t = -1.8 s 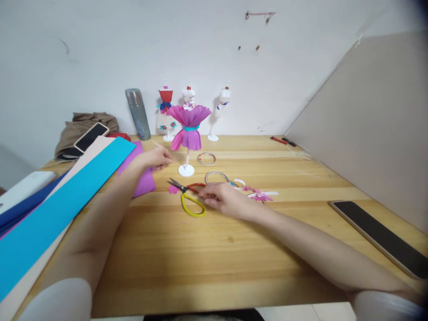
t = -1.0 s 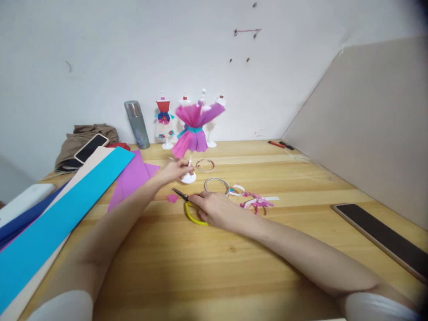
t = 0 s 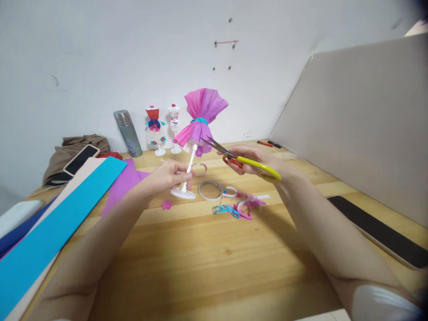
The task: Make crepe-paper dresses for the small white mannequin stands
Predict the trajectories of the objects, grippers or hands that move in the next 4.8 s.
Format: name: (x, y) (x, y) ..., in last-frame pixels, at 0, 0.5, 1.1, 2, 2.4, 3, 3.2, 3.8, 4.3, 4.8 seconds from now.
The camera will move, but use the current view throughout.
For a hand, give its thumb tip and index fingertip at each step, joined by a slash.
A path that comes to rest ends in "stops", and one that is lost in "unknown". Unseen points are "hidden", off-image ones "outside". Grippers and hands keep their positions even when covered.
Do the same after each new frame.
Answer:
white mannequin stand with pink, purple and blue crepe-paper dress: (197, 134) (203, 137) (208, 141) (211, 142) (210, 141) (208, 140) (210, 141) (206, 138) stops
scissors with yellow and red handles: (237, 160) (235, 165) (233, 169) (237, 166) (238, 170) (242, 173) (243, 172) (242, 182) (249, 182) (245, 174)
left hand: (198, 178)/(197, 182) (198, 181)/(194, 187) (199, 185)/(198, 190) (197, 185)/(195, 192) (197, 184)/(196, 190) (198, 183)/(195, 190) (200, 186)/(196, 191) (195, 180)/(193, 182) (203, 185)/(199, 191) (207, 187)/(198, 193)
right hand: (237, 171)/(220, 159) (228, 174)/(219, 164) (226, 180)/(217, 169) (230, 176)/(224, 172) (233, 181)/(222, 170) (237, 184)/(226, 173) (238, 184)/(225, 171) (238, 193)/(226, 181) (248, 199)/(225, 182) (243, 188)/(227, 179)

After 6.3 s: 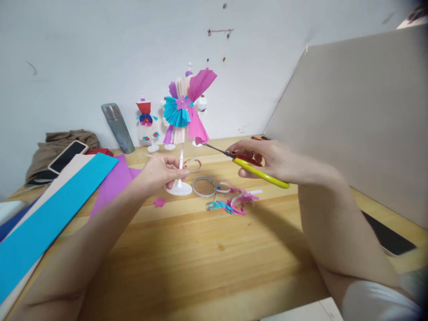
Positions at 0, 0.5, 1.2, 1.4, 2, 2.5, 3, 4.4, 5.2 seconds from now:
white mannequin stand with pink, purple and blue crepe-paper dress: (185, 125) (189, 131) (190, 132) (189, 132) (189, 132) (189, 133) (190, 134) (191, 135) (182, 129)
scissors with yellow and red handles: (239, 161) (234, 166) (233, 163) (234, 167) (230, 162) (229, 163) (230, 164) hidden (224, 188)
right hand: (232, 168)/(230, 160) (230, 171)/(224, 162) (227, 169)/(224, 162) (231, 169)/(226, 163) (222, 169)/(222, 161) (219, 169)/(222, 163) (220, 169)/(224, 164) unknown

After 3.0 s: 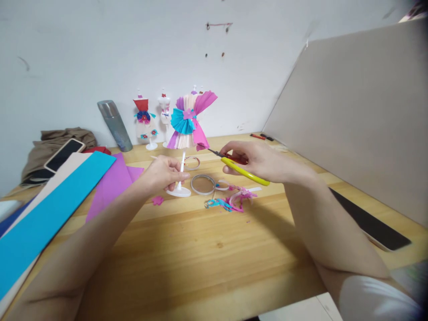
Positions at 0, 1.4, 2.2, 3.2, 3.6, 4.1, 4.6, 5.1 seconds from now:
white mannequin stand with pink, purple and blue crepe-paper dress: (188, 132) (189, 133) (179, 127) (179, 125) (179, 125) (185, 129) stops
scissors with yellow and red handles: (228, 161) hidden (222, 186) (228, 173) (229, 167) (229, 158) (230, 157) (232, 156)
left hand: (195, 177)/(182, 180) (192, 178)/(183, 181) (187, 169)/(178, 174) (186, 169)/(178, 173) (188, 170)/(181, 172) (193, 171)/(182, 177) stops

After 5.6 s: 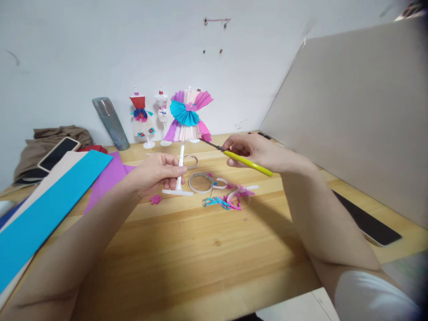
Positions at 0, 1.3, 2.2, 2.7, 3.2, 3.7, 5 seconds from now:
scissors with yellow and red handles: (231, 154) (232, 157) (230, 157) (231, 158) (229, 158) (229, 162) (231, 163)
right hand: (220, 165)/(227, 158) (225, 166)/(227, 157) (221, 167)/(227, 159) (222, 166)/(228, 161) (223, 167)/(227, 162) (221, 175)/(226, 163) (233, 165)/(230, 159)

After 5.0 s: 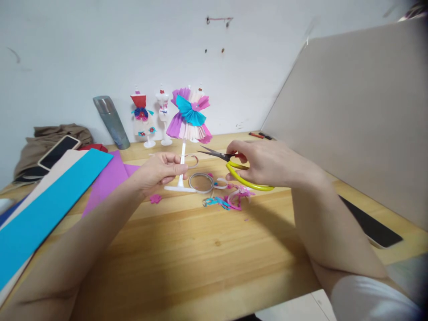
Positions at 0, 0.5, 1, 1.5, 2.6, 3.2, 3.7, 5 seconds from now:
white mannequin stand with pink, purple and blue crepe-paper dress: (187, 127) (190, 125) (191, 124) (192, 124) (193, 128) stops
right hand: (234, 165)/(230, 159) (226, 168)/(227, 160) (221, 167)/(222, 158) (219, 167)/(222, 157) (229, 165)/(224, 158) (224, 165)/(222, 155) (224, 163)/(222, 155) (225, 164)/(223, 161)

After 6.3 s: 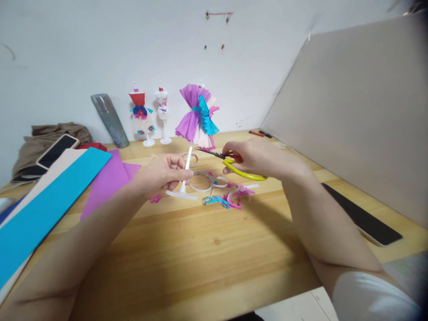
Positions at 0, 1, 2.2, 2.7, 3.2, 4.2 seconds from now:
scissors with yellow and red handles: (229, 160) (228, 170) (233, 157) stops
right hand: (228, 161)/(224, 159) (228, 172)/(226, 171) (223, 162)/(227, 153) (223, 161)/(226, 152) (222, 163)/(227, 152) (226, 162)/(229, 153)

